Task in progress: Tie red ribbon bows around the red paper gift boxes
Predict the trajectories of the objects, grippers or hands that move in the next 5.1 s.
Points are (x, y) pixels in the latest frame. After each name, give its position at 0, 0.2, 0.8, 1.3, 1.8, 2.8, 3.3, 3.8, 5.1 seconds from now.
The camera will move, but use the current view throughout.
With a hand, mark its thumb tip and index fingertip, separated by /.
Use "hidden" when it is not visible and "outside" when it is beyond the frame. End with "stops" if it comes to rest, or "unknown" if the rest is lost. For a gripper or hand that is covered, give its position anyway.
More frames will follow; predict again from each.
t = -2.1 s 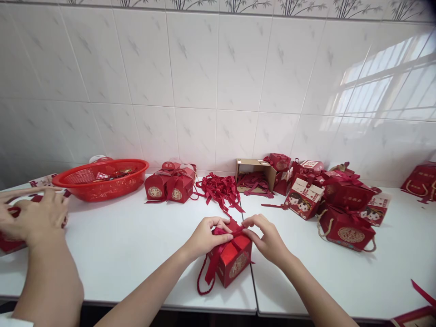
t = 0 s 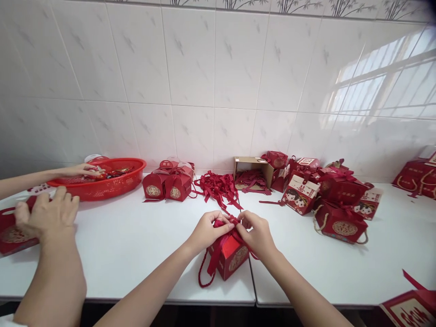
red gift box with red cord handle: (229, 253) (230, 252) (231, 252) (233, 251) (232, 251) (228, 248) (230, 251) (229, 254) (305, 148)
red satin ribbon: (229, 227) (230, 226) (232, 225) (236, 227) (235, 228) (224, 226) (224, 229) (224, 232) (310, 134)
left hand: (235, 225)/(227, 229) (235, 227)/(223, 230) (236, 226)/(222, 228) (235, 227)/(218, 228) (233, 230)/(218, 229) (229, 213)/(233, 221) (232, 214)/(227, 224) (231, 213)/(232, 219) (199, 252)/(201, 238)
right hand: (240, 224)/(237, 224) (245, 224)/(241, 219) (240, 224)/(234, 217) (246, 223)/(244, 214) (249, 226)/(245, 218) (229, 226)/(230, 226) (230, 231)/(231, 234) (231, 234)/(232, 237) (301, 156)/(337, 153)

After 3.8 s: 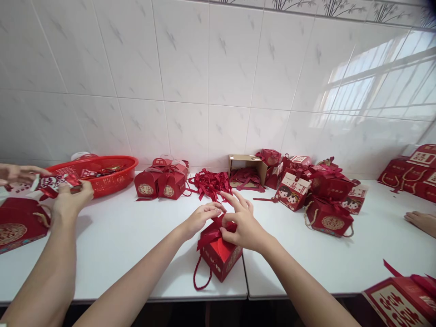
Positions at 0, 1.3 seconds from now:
red gift box with red cord handle: (221, 251) (296, 147)
red satin ribbon: (217, 230) (301, 133)
left hand: (224, 211)/(225, 216) (192, 250)/(194, 236)
right hand: (224, 231)/(225, 234) (293, 154)/(327, 151)

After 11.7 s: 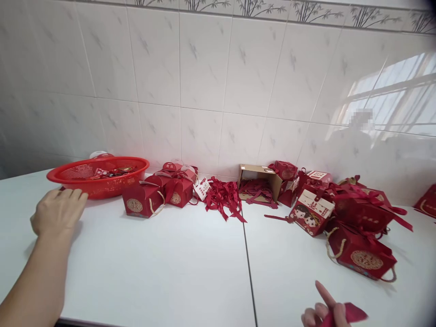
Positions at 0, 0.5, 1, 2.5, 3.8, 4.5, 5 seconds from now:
red gift box with gold rope handle: (143, 200) (146, 198) (162, 204) (241, 297) (237, 293) (241, 304) (244, 297)
red satin ribbon: hidden (324, 304) (325, 297) (264, 284) hidden (228, 259) (212, 258)

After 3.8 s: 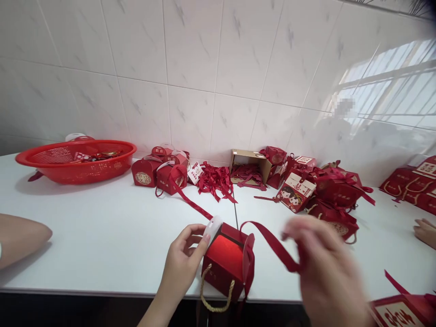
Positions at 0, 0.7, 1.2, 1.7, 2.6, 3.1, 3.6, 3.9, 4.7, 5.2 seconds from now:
red satin ribbon: hidden (219, 232) (204, 234) (234, 238) (232, 243) (229, 239) (224, 237) (224, 237) (233, 231) (241, 233)
left hand: (210, 234)/(209, 232) (214, 225)/(215, 236) (166, 232)/(165, 236) (221, 231)/(214, 241) (218, 231)/(210, 247) (204, 232)/(194, 244) (199, 260)/(190, 289) (184, 234)/(192, 235) (189, 185)/(187, 177) (234, 160)/(232, 157)

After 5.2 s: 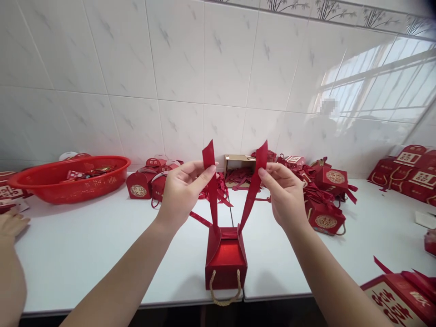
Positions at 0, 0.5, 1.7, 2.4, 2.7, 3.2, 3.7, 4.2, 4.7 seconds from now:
red satin ribbon: (227, 231) (228, 231) (234, 203) (227, 241) (227, 240) (227, 242) (228, 243) (237, 244) (233, 243)
left hand: (217, 167)/(217, 164) (224, 166)/(224, 164) (208, 196)/(201, 171) (193, 238)/(192, 236) (217, 239)/(214, 234) (218, 238)/(213, 234) (218, 243)/(209, 234) (236, 246)/(238, 232) (225, 226)/(227, 218)
right hand: (261, 171)/(260, 169) (256, 169)/(255, 168) (268, 204)/(261, 197) (279, 239)/(277, 231) (247, 236)/(241, 229) (240, 240)/(238, 229) (246, 238)/(251, 246) (258, 242)/(260, 262) (235, 239)/(228, 235)

